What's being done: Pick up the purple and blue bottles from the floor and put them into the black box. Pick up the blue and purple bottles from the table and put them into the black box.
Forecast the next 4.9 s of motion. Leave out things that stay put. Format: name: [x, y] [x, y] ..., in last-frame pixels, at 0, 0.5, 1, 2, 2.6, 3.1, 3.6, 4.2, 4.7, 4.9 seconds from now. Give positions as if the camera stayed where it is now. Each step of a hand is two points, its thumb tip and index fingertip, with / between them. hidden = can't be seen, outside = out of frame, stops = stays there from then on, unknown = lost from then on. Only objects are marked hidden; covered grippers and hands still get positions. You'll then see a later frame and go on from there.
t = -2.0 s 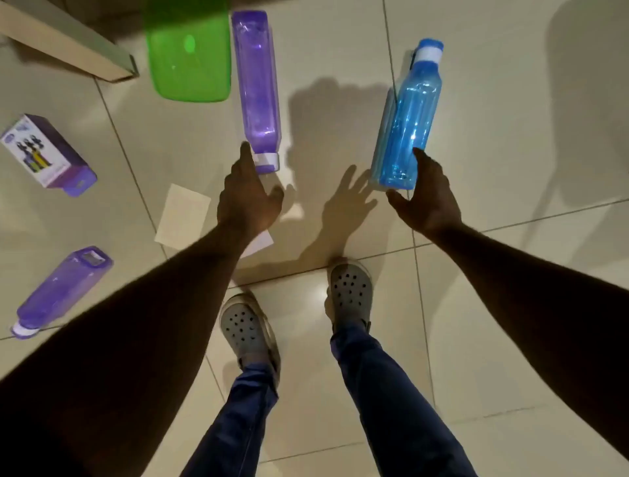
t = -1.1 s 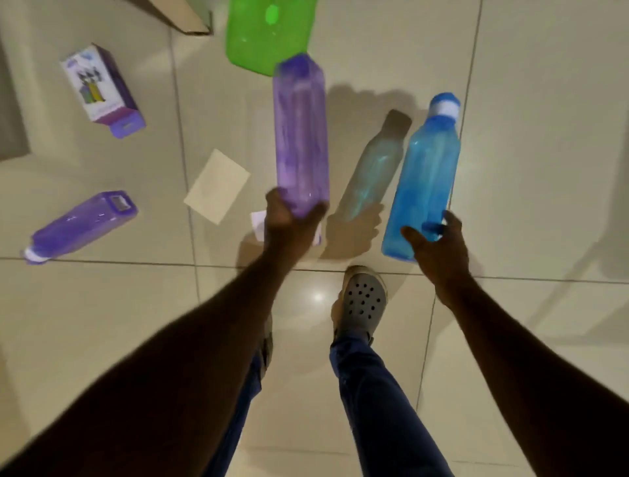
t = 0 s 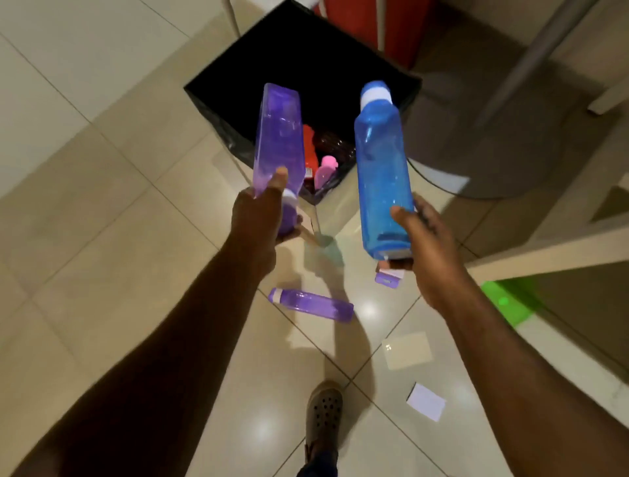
blue square bottle with white collar: [382, 175] [316, 142] [316, 142] [316, 142] [316, 142] [316, 142] [316, 142] [316, 142] [316, 142] hidden
purple square bottle with white collar: [313, 304] [313, 304] [313, 304] [319, 307] [327, 317] [372, 272] [343, 128] [286, 116] [286, 116] hidden
left hand: [282, 168]/[281, 187] [288, 198]/[279, 190] [317, 228]/[292, 195] [331, 255]/[312, 230] [329, 334]/[322, 333] [366, 324]/[358, 311] [323, 217]/[315, 177] [339, 211]/[331, 182] unknown
right hand: [390, 210]/[394, 194] [354, 172]/[368, 167] [353, 351]/[353, 363] [340, 312]/[344, 301] [338, 359]/[349, 345] [379, 357]/[404, 318] [351, 157]/[362, 181] [392, 211]/[398, 225] unknown

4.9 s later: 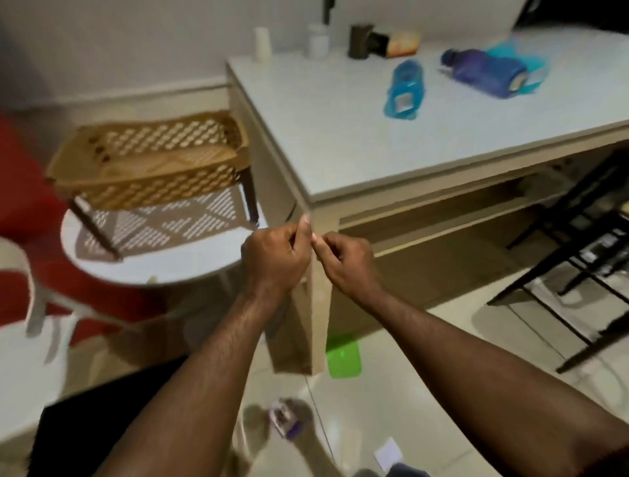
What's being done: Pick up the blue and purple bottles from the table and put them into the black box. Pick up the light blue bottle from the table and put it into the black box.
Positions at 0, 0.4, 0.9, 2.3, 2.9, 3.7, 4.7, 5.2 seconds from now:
translucent blue curvy bottle: [405, 89] [405, 89] [416, 84] [288, 82] [128, 443] [124, 452] hidden hidden
dark purple curvy bottle: [486, 72] [486, 72] [486, 72] [362, 59] [201, 363] [107, 408] stops
left hand: [308, 211]/[299, 243] [411, 112]/[395, 110] [429, 83]/[401, 65] [321, 90]/[290, 93] [139, 431]/[136, 442] [137, 446]/[118, 470] [237, 131]/[230, 123] [392, 115]/[375, 102]
right hand: [321, 226]/[330, 254] [454, 110]/[442, 132] [499, 78]/[514, 64] [385, 58]/[372, 76] [221, 351]/[230, 359] [163, 370]/[182, 361] [240, 120]/[234, 112] [420, 83]/[418, 78]

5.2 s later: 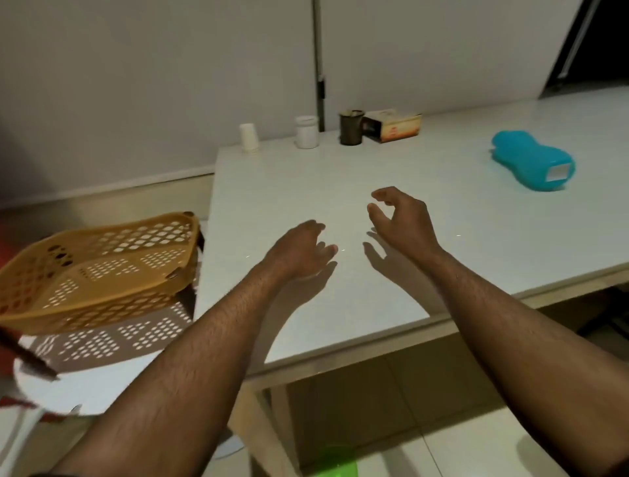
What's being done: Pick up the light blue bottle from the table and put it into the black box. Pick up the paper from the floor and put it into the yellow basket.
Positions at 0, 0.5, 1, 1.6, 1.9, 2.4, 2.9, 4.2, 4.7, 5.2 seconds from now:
opaque light blue curvy bottle: [533, 160] [533, 160] [532, 152] [477, 171] [351, 188] [77, 359] outside outside stops
left hand: [341, 243]/[327, 221] [428, 230]/[408, 211] [427, 231]/[409, 210] [417, 238]/[410, 220] [321, 272]/[317, 259] outside outside outside unknown
right hand: [377, 204]/[379, 194] [515, 181]/[545, 158] [522, 174]/[554, 152] [489, 169]/[494, 180] [378, 197]/[377, 202] [51, 431]/[85, 388] outside outside outside outside

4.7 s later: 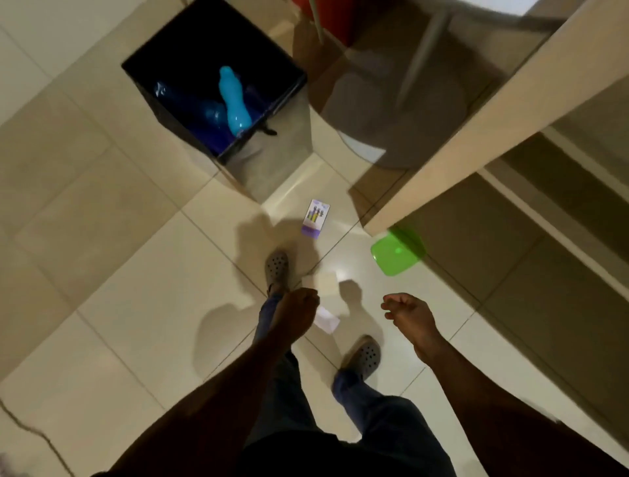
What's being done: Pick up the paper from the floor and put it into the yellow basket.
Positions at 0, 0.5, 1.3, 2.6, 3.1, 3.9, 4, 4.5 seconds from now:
cream paper sheet: [321, 285] [321, 285] [326, 285] [295, 237] [227, 40] hidden outside outside
small white paper: [325, 320] [325, 320] [320, 318] [329, 262] [305, 84] hidden outside outside
right hand: [386, 306]/[381, 305] [344, 323]/[347, 323] [322, 326]/[333, 312] [327, 268]/[340, 245] [303, 95]/[322, 57] unknown

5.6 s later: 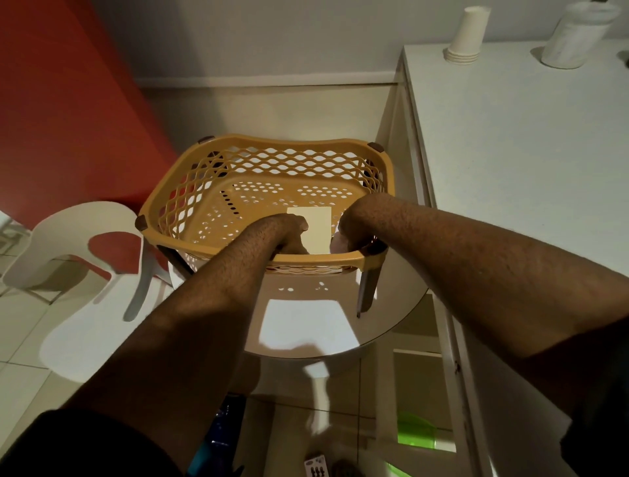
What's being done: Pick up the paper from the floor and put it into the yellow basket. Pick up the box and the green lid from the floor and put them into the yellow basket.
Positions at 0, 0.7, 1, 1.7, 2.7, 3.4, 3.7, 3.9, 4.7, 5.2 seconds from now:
cream paper sheet: [313, 229] [304, 230] stops
small white and purple box: [316, 467] [316, 467] [316, 467] [316, 467] [316, 467] outside outside outside outside [33, 298]
green plastic lid: [416, 435] [416, 435] [416, 435] [416, 435] [416, 435] [415, 460] [415, 470] outside [241, 448] [268, 100]

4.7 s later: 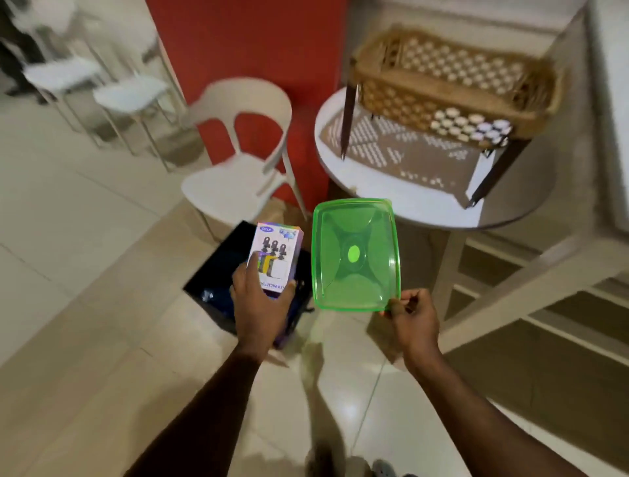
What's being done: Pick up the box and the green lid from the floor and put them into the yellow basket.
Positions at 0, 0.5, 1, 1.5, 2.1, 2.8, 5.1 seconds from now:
small white and purple box: [274, 257] [344, 41] [415, 40] [393, 95] [391, 88] [416, 97] [454, 83]
green plastic lid: [355, 255] outside outside [435, 83] [451, 115] [490, 10] [397, 112]
left hand: [291, 278]/[256, 249] [362, 66]/[322, 32] [427, 52]/[407, 27] [403, 108]/[388, 80] [405, 96]/[389, 67] [434, 106]/[416, 82] [389, 79]/[386, 69]
right hand: [396, 294]/[402, 294] [537, 32]/[553, 19] outside [494, 35]/[490, 33] [514, 77]/[509, 78] [544, 13]/[548, 3] [465, 59]/[509, 67]

